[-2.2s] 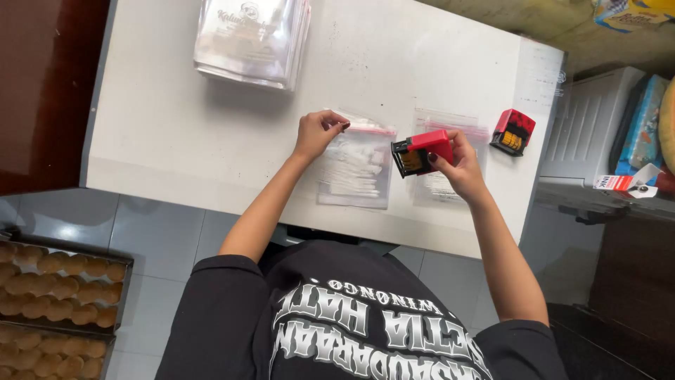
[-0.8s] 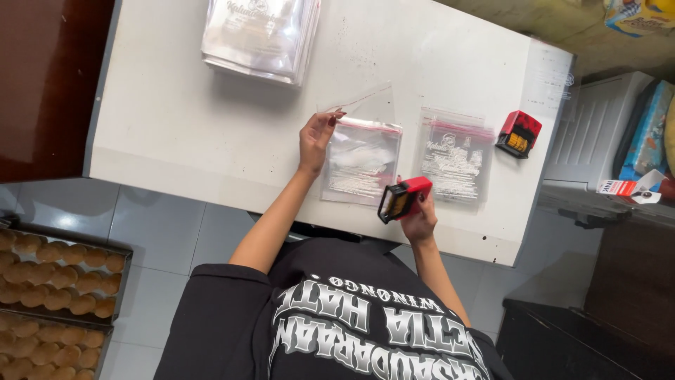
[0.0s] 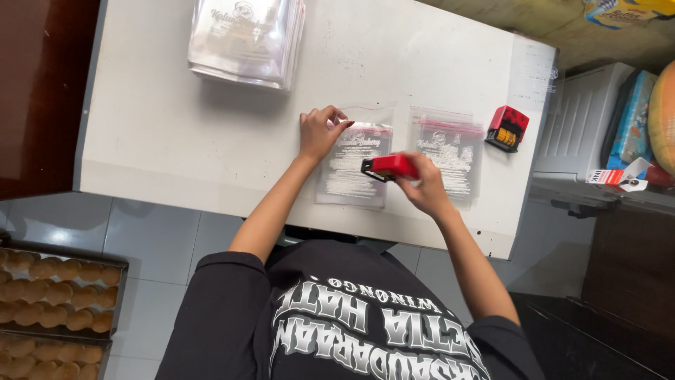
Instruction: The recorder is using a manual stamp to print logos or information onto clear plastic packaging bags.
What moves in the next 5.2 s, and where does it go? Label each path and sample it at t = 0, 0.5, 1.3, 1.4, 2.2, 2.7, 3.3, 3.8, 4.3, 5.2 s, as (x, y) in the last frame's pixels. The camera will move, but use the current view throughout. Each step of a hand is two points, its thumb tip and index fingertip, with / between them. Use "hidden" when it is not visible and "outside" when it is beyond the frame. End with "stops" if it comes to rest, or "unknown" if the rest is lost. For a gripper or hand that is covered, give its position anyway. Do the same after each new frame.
red and black self-inking stamp: (389, 168) (358, 173) (355, 172) (355, 174) (365, 168) (406, 166) (424, 198) (455, 176) (500, 180) (488, 186)
clear printed plastic bag: (356, 156) (357, 158) (357, 157) (358, 158) (358, 156) (361, 149) (378, 125) (427, 133) (464, 146) (445, 153)
left hand: (352, 124)/(343, 120) (351, 123)/(343, 120) (351, 123)/(344, 121) (351, 124)/(344, 121) (351, 122)/(345, 120) (352, 114)/(345, 115) (383, 86)/(378, 85) (414, 100)/(406, 99) (448, 120)/(442, 119) (345, 142)/(354, 127)
right hand: (391, 178)/(397, 154) (361, 181)/(358, 161) (352, 148)/(360, 150) (354, 150)/(360, 152) (359, 156)/(368, 148) (405, 178)/(414, 161) (442, 201)/(426, 180) (475, 178)/(462, 163) (514, 181)/(508, 177) (498, 179)/(499, 178)

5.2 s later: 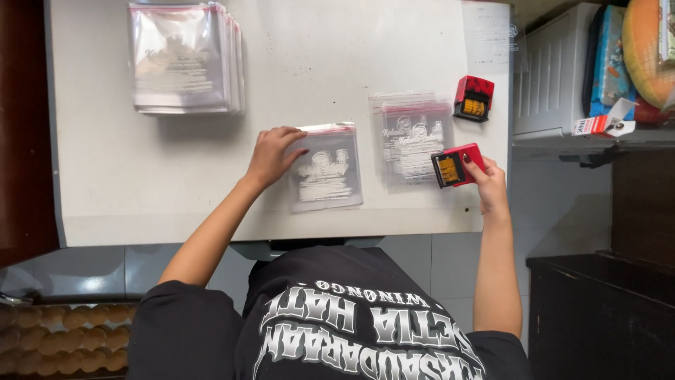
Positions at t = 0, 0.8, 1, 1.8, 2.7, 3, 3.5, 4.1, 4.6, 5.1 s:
red and black self-inking stamp: (458, 166) (367, 178) (339, 175) (353, 163) (346, 173) (345, 176) (349, 175) stops
clear printed plastic bag: (325, 167) (319, 167) (316, 168) (242, 144) (320, 163) stops
left hand: (302, 150)/(308, 134) (296, 147)/(287, 140) (290, 142)/(282, 136) (227, 144)/(230, 139) (300, 151)/(289, 135) (285, 146)/(287, 141) (292, 148)/(289, 145) (291, 137)/(293, 134) (292, 136)/(293, 136) (296, 137)/(293, 130)
right hand: (464, 158)/(468, 156) (369, 180)/(363, 165) (341, 179)/(339, 164) (372, 146)/(342, 139) (353, 162)/(350, 161) (350, 164)/(348, 164) (354, 165)/(353, 164) (355, 168)/(351, 167) stops

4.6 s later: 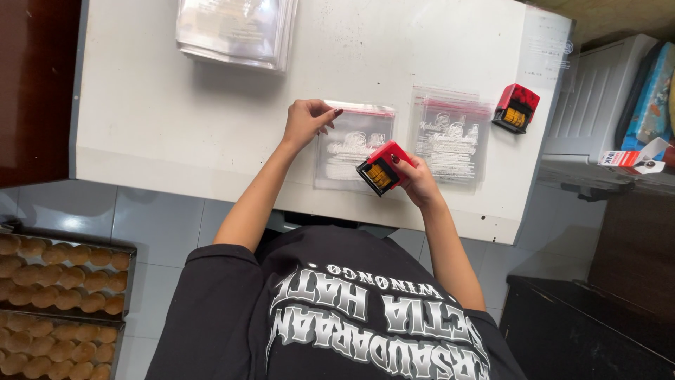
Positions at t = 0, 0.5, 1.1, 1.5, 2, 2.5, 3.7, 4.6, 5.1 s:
red and black self-inking stamp: (384, 168) (385, 167) (385, 165) (385, 170) (367, 172) (353, 179) (351, 178) (355, 177) (381, 168)
right hand: (396, 159)/(388, 156) (396, 159)/(389, 155) (395, 158)/(390, 153) (392, 165)/(391, 158) (374, 180)/(372, 161) (356, 184)/(356, 168) (348, 161)/(353, 163) (348, 163)/(357, 160) (383, 178)/(390, 164)

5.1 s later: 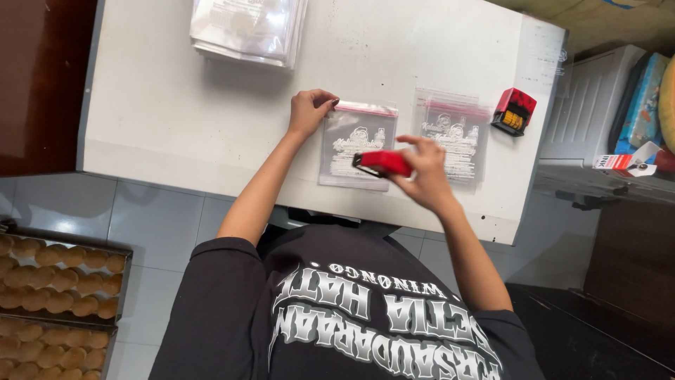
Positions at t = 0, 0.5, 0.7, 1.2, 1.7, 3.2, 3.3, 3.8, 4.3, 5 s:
red and black self-inking stamp: (383, 164) (405, 155) (390, 148) (442, 130) (490, 137) (409, 148) (402, 142) (398, 132) (394, 143) (359, 172)
clear printed plastic bag: (359, 145) (365, 142) (369, 138) (426, 117) (456, 133) stops
left hand: (333, 105)/(337, 100) (350, 107)/(351, 106) (348, 99)/(350, 98) (389, 136)/(398, 130) (372, 124)/(374, 105) (355, 121)/(347, 89) (355, 121)/(345, 90) (356, 124)/(349, 119) (347, 111)/(342, 109) (350, 110)/(344, 108)
right hand: (384, 173)/(392, 160) (416, 156)/(410, 134) (398, 152)/(395, 140) (459, 129)/(452, 128) (505, 129)/(500, 133) (414, 151)/(407, 136) (408, 144)/(401, 133) (404, 132)/(400, 126) (396, 150)/(402, 130) (362, 177)/(364, 159)

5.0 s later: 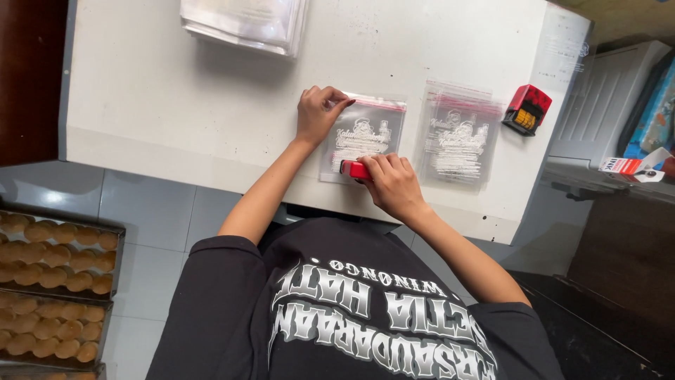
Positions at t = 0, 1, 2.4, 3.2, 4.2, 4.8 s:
red and black self-inking stamp: (358, 170) (356, 171) (442, 139) (470, 149) (368, 159) (360, 164)
clear printed plastic bag: (362, 139) (363, 140) (416, 124) (461, 134) stops
left hand: (351, 103)/(345, 101) (352, 105)/(344, 102) (394, 88)/(389, 80) (351, 115)/(351, 105) (349, 98)/(354, 94) (346, 100)/(352, 95)
right hand: (361, 175)/(363, 157) (365, 176)/(362, 163) (461, 131)/(453, 119) (474, 143)/(484, 136) (369, 166)/(371, 145) (361, 170)/(362, 153)

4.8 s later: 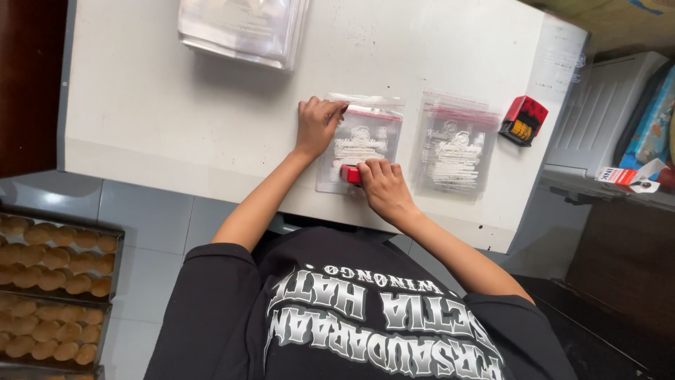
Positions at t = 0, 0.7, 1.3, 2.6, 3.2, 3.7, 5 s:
red and black self-inking stamp: (356, 174) (391, 160) (435, 151) (447, 147) (360, 176) stops
clear printed plastic bag: (361, 145) (362, 144) (430, 145) (460, 146) stops
left hand: (343, 111)/(349, 106) (347, 111)/(352, 108) (385, 112)/(393, 96) (346, 113)/(337, 82) (347, 110)/(340, 87) stops
right hand: (358, 180)/(359, 163) (403, 171)/(407, 151) (449, 146)/(445, 128) (457, 155)/(460, 135) (361, 183)/(361, 164) stops

